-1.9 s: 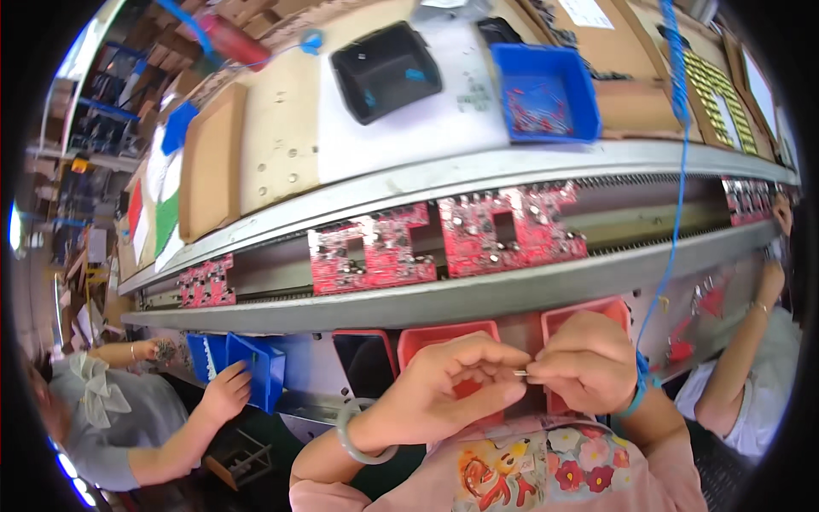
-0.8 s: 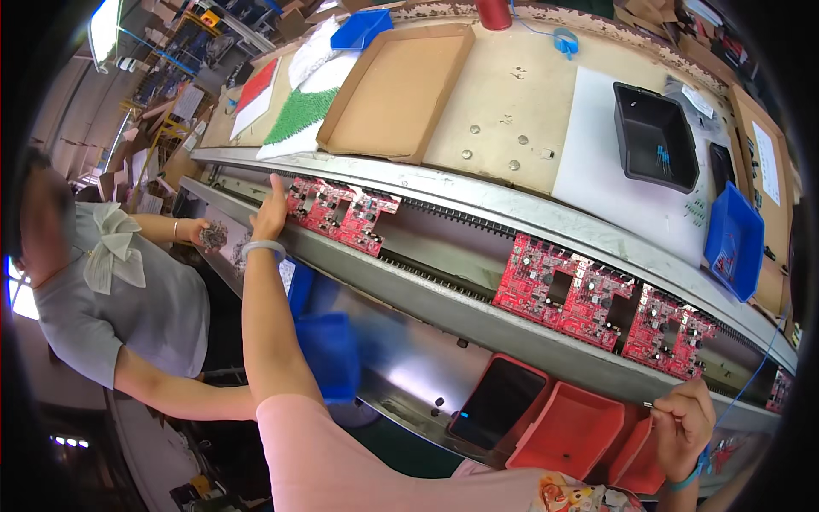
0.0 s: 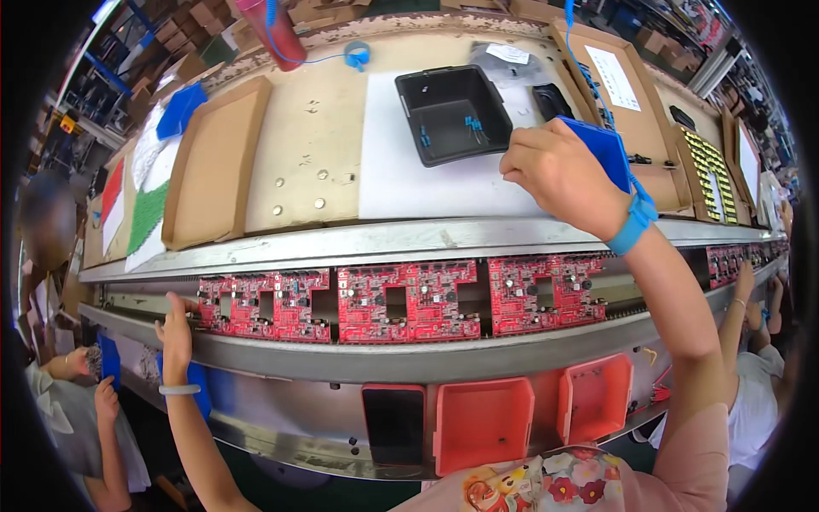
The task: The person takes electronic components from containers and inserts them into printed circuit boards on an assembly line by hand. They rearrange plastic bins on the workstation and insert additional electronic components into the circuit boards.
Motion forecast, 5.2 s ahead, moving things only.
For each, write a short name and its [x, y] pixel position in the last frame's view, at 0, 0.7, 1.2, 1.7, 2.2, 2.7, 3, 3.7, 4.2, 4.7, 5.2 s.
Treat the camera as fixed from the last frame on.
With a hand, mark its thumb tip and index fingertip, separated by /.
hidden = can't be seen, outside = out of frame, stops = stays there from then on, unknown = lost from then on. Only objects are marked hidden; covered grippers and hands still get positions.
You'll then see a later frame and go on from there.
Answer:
left hand: [171, 294]/[198, 314] [405, 456]/[410, 431] [645, 492]/[662, 459] [463, 326]/[484, 314] [476, 325]/[496, 315] [492, 321]/[515, 307] [488, 322]/[508, 305] [445, 395]/[462, 388] [442, 429]/[450, 423] [461, 424]/[470, 415] [619, 168]/[618, 161]
right hand: [515, 179]/[517, 178] [520, 179]/[523, 183] [576, 200]/[571, 195] [601, 378]/[615, 370] [553, 422]/[553, 409] [561, 415]/[563, 402] [568, 414]/[569, 402] [579, 409]/[578, 402] [577, 413]/[574, 403] [654, 356]/[657, 348] [655, 181]/[653, 173]

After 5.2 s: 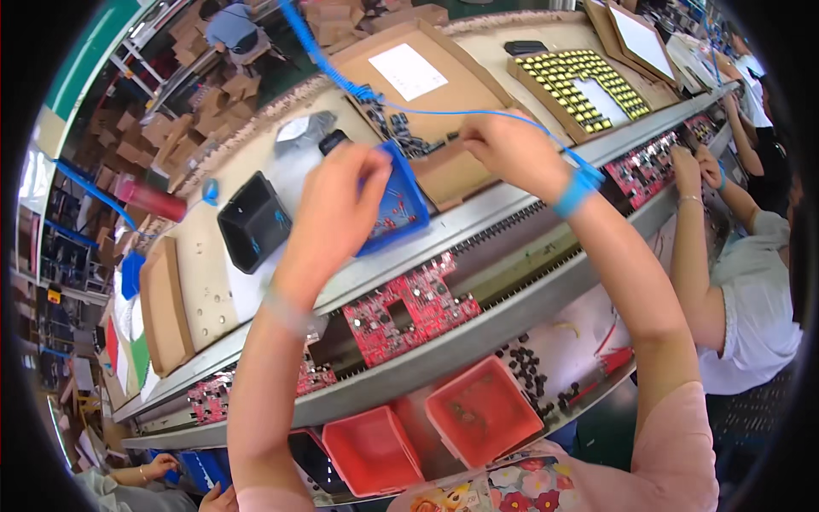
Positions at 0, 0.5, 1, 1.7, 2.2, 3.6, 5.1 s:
black cylindrical capacitor: [453, 136] [454, 137] [454, 139] [440, 308] [427, 311] [413, 325] hidden
black cylindrical capacitor: hidden hidden hidden hidden hidden [341, 350] [358, 352]
left hand: [383, 180]/[382, 172] [396, 110]/[393, 107] [354, 117]/[354, 120] [365, 383]/[357, 375] [356, 384]/[348, 381] [347, 360]/[337, 344] [356, 355]/[360, 345]
right hand: [476, 145]/[473, 137] [471, 130]/[467, 121] [457, 153]/[452, 137] [453, 317]/[442, 301] [441, 317]/[426, 305] [434, 325]/[421, 317] [434, 328]/[421, 316]

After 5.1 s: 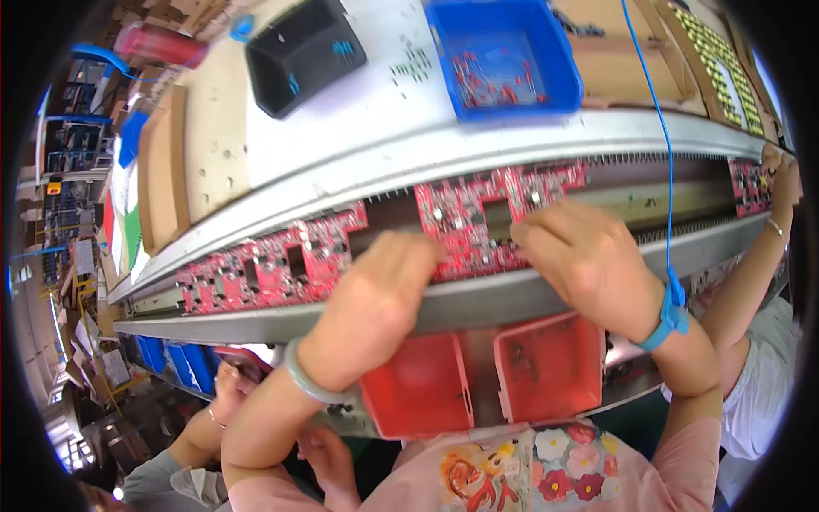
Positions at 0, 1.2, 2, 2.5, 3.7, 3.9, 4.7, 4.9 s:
small blue capacitor: hidden hidden hidden [388, 25] [545, 187] stops
small blue capacitor: hidden hidden hidden hidden [374, 243] [385, 239] [397, 261] [400, 264]
left hand: [420, 264]/[433, 253] [306, 145]/[300, 131] [304, 150]/[299, 140] [339, 91]/[332, 75] [369, 232]/[370, 206] [387, 247]/[378, 212] [413, 283]/[418, 231] [411, 283]/[421, 239]
right hand: [533, 257]/[528, 237] [319, 81]/[326, 78] [330, 82]/[323, 81] [403, 35]/[381, 20] [559, 194]/[556, 182] [558, 196]/[555, 184] [557, 182]/[562, 175] [554, 185]/[560, 175]

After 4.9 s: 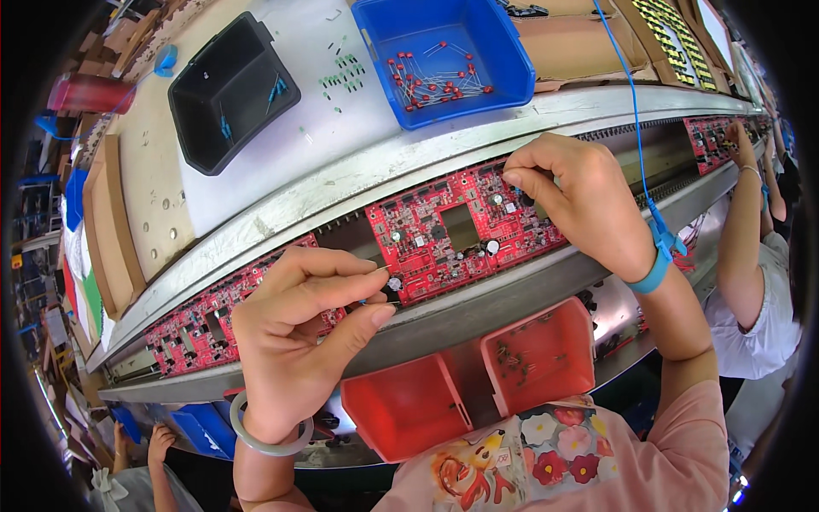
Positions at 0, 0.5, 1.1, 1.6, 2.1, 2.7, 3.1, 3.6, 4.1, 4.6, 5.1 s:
small blue capacitor: [365, 300] [394, 242] [397, 228] [398, 229] [401, 230] [404, 231] [400, 234] hidden hidden hidden [418, 213]
small red leaded component: hidden hidden hidden hidden hidden hidden hidden hidden hidden [432, 39] [540, 162]
left hand: [381, 316]/[382, 269] [397, 261]/[373, 210] [396, 242]/[383, 187] [400, 244]/[386, 187] [401, 246]/[395, 192] [399, 248]/[404, 209] [398, 250]/[404, 220] [403, 249]/[409, 223] [404, 236]/[408, 216] [409, 168]/[423, 149] [438, 62]/[443, 49]
right hand: [515, 178]/[519, 166] [498, 136]/[527, 122] [442, 68]/[446, 69] [437, 76]/[439, 73] [422, 79]/[423, 76] [419, 72]/[402, 68] [416, 69]/[404, 65] [432, 58]/[430, 50] [409, 86]/[410, 85] [460, 35]/[452, 33] [553, 172]/[550, 153]

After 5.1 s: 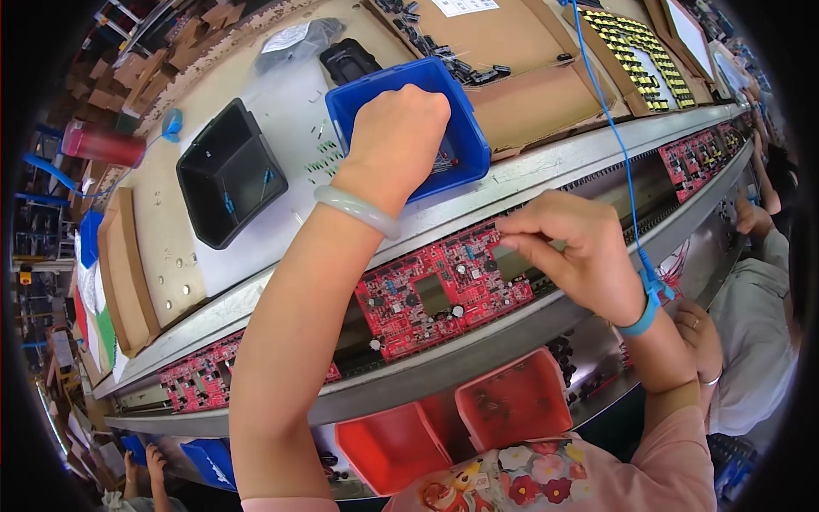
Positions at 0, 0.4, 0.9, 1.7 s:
small red leaded component: [499, 233] [487, 252] stops
small red leaded component: hidden [436, 132] [376, 277] [383, 301]
left hand: [412, 136]/[416, 123] [411, 129]/[419, 114] [361, 287]/[364, 268] [376, 312]/[377, 294]
right hand: [513, 240]/[507, 224] [503, 261]/[495, 247] stops

